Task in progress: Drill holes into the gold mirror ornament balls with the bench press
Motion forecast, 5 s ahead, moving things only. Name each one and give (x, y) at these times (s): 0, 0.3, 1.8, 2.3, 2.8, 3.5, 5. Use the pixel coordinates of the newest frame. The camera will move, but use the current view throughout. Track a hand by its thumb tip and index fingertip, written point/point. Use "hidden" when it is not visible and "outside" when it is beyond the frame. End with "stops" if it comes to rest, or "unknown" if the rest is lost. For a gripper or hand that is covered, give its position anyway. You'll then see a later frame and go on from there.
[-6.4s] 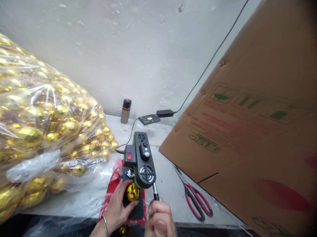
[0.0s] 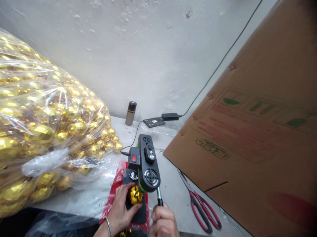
drill press lever with black grip: (160, 203) (160, 202) hidden (167, 200) (171, 204) (170, 200) hidden
gold mirror ornament ball: hidden hidden hidden (116, 194) (124, 194) (132, 194) (135, 194)
left hand: (138, 202)/(134, 185) (137, 202)/(134, 185) (93, 171)/(92, 165) (116, 189)/(118, 182) unknown

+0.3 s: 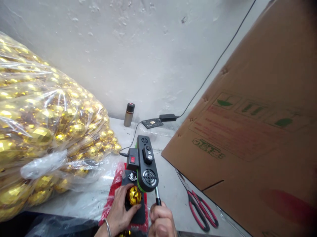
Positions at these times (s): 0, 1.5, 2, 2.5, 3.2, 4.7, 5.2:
drill press lever with black grip: (158, 202) hidden (165, 199) (168, 202) (168, 199) hidden hidden
gold mirror ornament ball: hidden hidden (116, 196) (123, 195) (131, 195) (134, 195) (134, 195)
left hand: (136, 203)/(133, 186) (92, 172)/(91, 167) (116, 190)/(117, 183) unknown

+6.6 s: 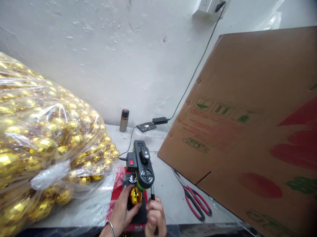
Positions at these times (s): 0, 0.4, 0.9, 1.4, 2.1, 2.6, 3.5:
drill press lever with black grip: (153, 198) (165, 192) (160, 194) (163, 193) (165, 193) (165, 193) (166, 189)
gold mirror ornament ball: hidden hidden hidden (110, 186) (130, 196) (132, 200) (133, 194)
left hand: (136, 202)/(134, 187) (135, 214)/(132, 192) (105, 172)/(107, 171) (111, 182)/(110, 175) (133, 200)/(131, 185) (135, 206)/(134, 190) (135, 200)/(133, 186)
right hand: (155, 216)/(146, 219) (165, 193)/(158, 205) (163, 200)/(157, 219) (165, 196)/(159, 213) (165, 192)/(160, 206) (165, 195)/(160, 208) (170, 187)/(161, 205)

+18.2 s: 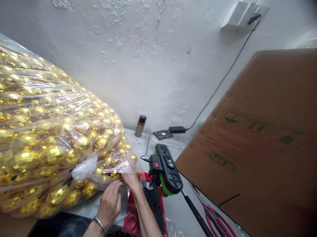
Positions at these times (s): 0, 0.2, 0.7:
left hand: (115, 190)/(123, 184) (117, 191)/(125, 184) (135, 179)/(138, 167)
right hand: (120, 162)/(117, 155) (125, 190)/(120, 178) unknown

